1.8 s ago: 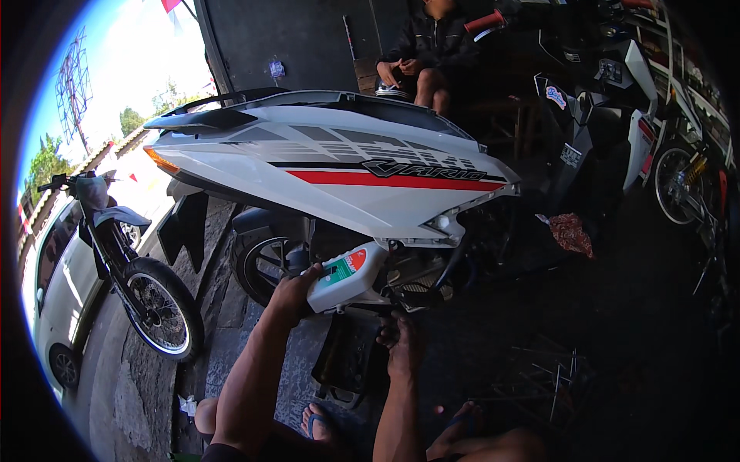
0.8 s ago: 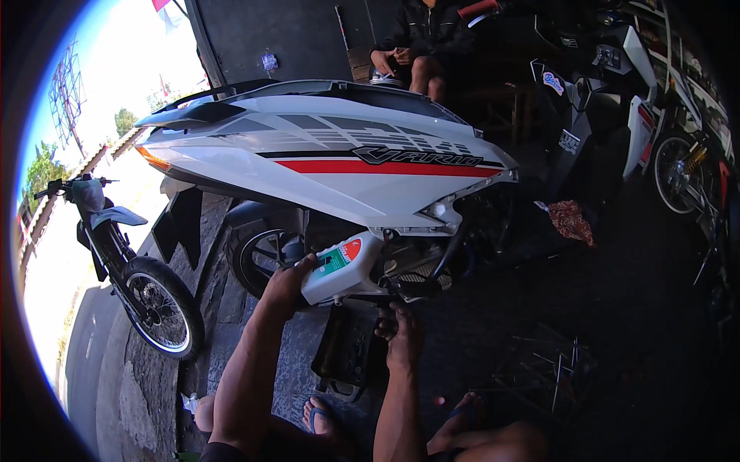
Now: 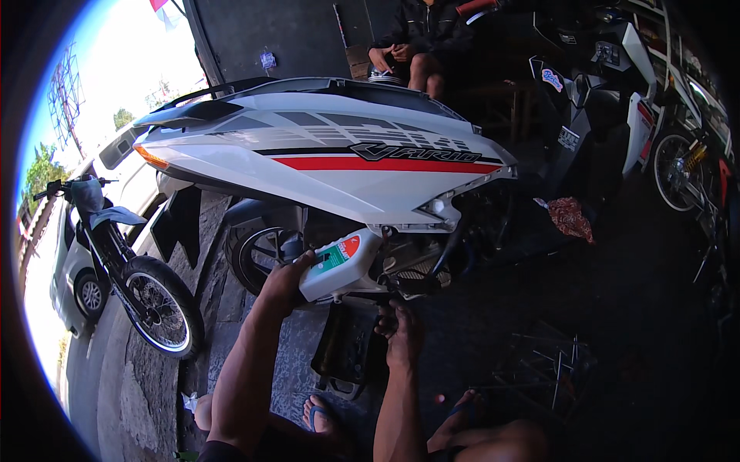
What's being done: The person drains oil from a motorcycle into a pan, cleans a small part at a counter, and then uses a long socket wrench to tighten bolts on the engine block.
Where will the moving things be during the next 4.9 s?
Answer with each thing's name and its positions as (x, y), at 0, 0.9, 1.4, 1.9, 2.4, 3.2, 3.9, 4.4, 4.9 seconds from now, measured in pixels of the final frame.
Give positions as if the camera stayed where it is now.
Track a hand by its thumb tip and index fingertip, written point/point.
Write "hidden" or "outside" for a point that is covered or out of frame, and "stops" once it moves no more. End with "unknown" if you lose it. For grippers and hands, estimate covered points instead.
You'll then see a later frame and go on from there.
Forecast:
white oil bottle with red and green label: (339, 266) (337, 267) (340, 267) (351, 294) (431, 337) (490, 323) (496, 320) stops
left hand: (307, 253)/(314, 270) (313, 273)/(308, 257) (313, 263)/(316, 266) (323, 298)/(345, 300) (406, 374)/(414, 378) (412, 378)/(418, 384) (381, 368)/(377, 372) (365, 353)/(360, 347) (702, 324)/(681, 330)
right hand: (399, 307)/(390, 301) (399, 308)/(390, 302) (401, 307)/(392, 303) (371, 313)/(372, 304) (429, 343)/(446, 337) (491, 337)/(513, 333) (407, 366)/(408, 371) unknown

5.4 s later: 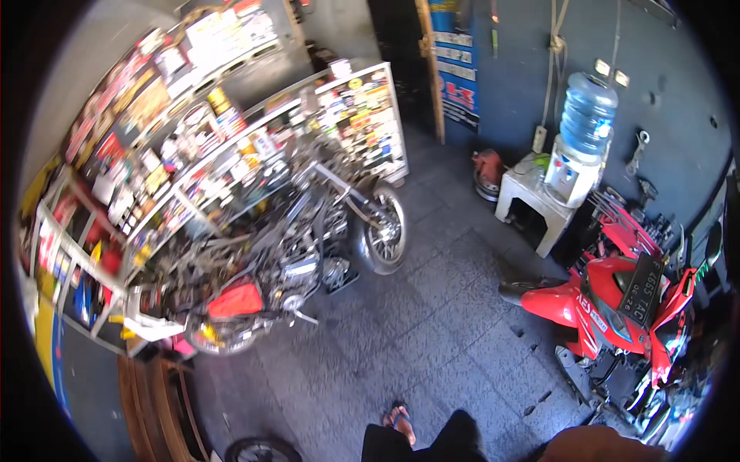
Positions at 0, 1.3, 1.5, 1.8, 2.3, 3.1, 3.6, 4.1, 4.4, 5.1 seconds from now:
left hand: (348, 453)/(349, 459) (398, 144)/(398, 151) (397, 140)/(399, 147) (385, 122)/(387, 128) (353, 109)/(355, 114) (325, 95)/(321, 98) (319, 100)/(316, 102) (321, 101)/(318, 104) (325, 96)/(323, 99) (339, 93)/(338, 93)
right hand: (470, 388)/(467, 405) (442, 83)/(444, 88) (413, 77)/(417, 81) (374, 79)/(376, 82) (390, 92)/(393, 94) (363, 93)/(363, 95) (346, 89)/(346, 91) (342, 95)/(342, 98) (340, 97)/(339, 99) (335, 109)/(333, 113)

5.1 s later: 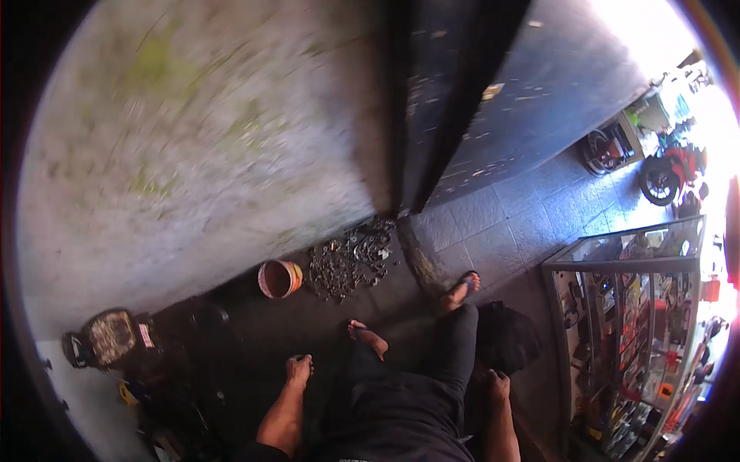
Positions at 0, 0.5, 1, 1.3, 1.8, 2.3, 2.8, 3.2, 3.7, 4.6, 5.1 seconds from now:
short worn bolt: hidden hidden (509, 218) (482, 224) hidden hidden hidden hidden hidden hidden (502, 217)
left hand: (309, 355)/(310, 359) (436, 249)/(431, 249) (508, 220)/(506, 216) (481, 228)/(481, 224) (469, 223)/(466, 217) (470, 224)/(467, 218) (475, 227)/(473, 222) (467, 225)/(464, 220) (473, 223)/(469, 217) (483, 224)/(480, 220) (503, 222)/(500, 219)
right hand: (490, 370)/(486, 372) (532, 336)/(529, 341) (571, 304)/(577, 310) (582, 304)/(588, 314) (578, 301)/(581, 305) (575, 309)/(586, 325) (528, 293)/(547, 287) (563, 306)/(578, 318) (574, 305)/(580, 315) (604, 298)/(608, 299) (585, 292)/(590, 293)

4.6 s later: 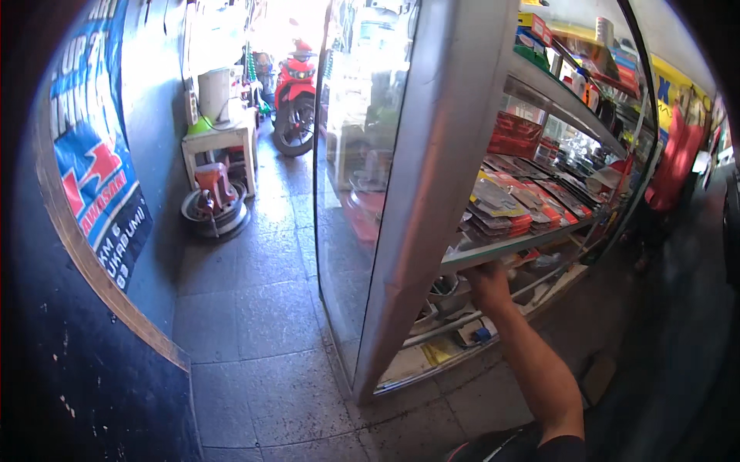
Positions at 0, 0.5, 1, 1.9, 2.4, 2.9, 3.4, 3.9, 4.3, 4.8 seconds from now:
long silver bolt: hidden (457, 359) hidden hidden hidden (373, 56) (395, 73) (402, 77) (397, 98) (402, 118)
short worn bolt: hidden (250, 458) hidden hidden hidden hidden (376, 66) (391, 72) (394, 84) (399, 98)
left hand: outside (257, 461)/(254, 458) unknown
right hand: (454, 267)/(457, 253) (454, 369)/(461, 350) unknown

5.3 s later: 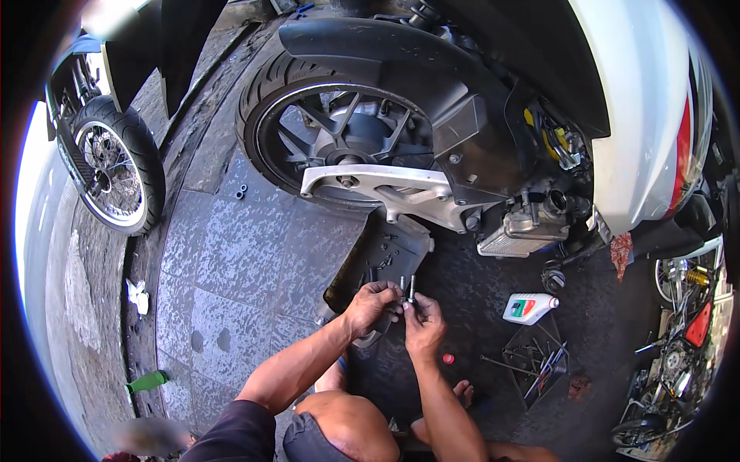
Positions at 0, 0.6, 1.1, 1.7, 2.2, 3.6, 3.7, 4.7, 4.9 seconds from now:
long silver bolt: (412, 289) (461, 250) (461, 244) hidden hidden (458, 234) (458, 234) hidden hidden
short worn bolt: (402, 285) (384, 280) (381, 284) hidden hidden hidden hidden hidden hidden
long T-handle socket wrench: hidden hidden hidden hidden (535, 375) (460, 331) (456, 323) (449, 299) (451, 297)
left hand: (398, 291)/(402, 295) (383, 286)/(383, 290) (381, 290)/(382, 292) (389, 323)/(381, 306) (382, 321)/(384, 301) (476, 298)/(471, 314) (468, 283)/(463, 298) (459, 330)/(443, 348) (461, 328)/(444, 344)
right hand: (408, 305)/(415, 296) (458, 260)/(461, 257) (460, 252)/(461, 250) (461, 239)/(450, 240) (532, 384)/(533, 383) (465, 385)/(464, 379) (455, 372)/(455, 365) (443, 343)/(432, 335) (437, 367)/(460, 364)

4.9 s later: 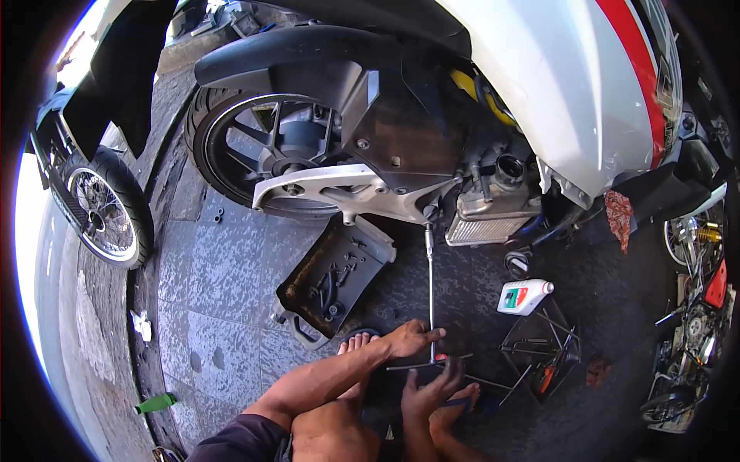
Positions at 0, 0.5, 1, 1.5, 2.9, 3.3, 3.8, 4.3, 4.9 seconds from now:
left hand: (445, 330)/(430, 347) (448, 329)/(426, 346) (449, 324)/(430, 342) (450, 312)/(437, 326) (448, 302)/(437, 316) (448, 299)/(434, 314) (441, 293)/(436, 308) (414, 374)/(400, 366) (462, 382)/(459, 367)
right hand: (422, 373)/(448, 368) (450, 362)/(429, 364) (441, 370)/(469, 356) (444, 370)/(458, 367) (449, 349)/(442, 340) (436, 360)/(463, 341) (423, 349)/(444, 334) (489, 343)/(487, 340) (428, 345)/(433, 332)

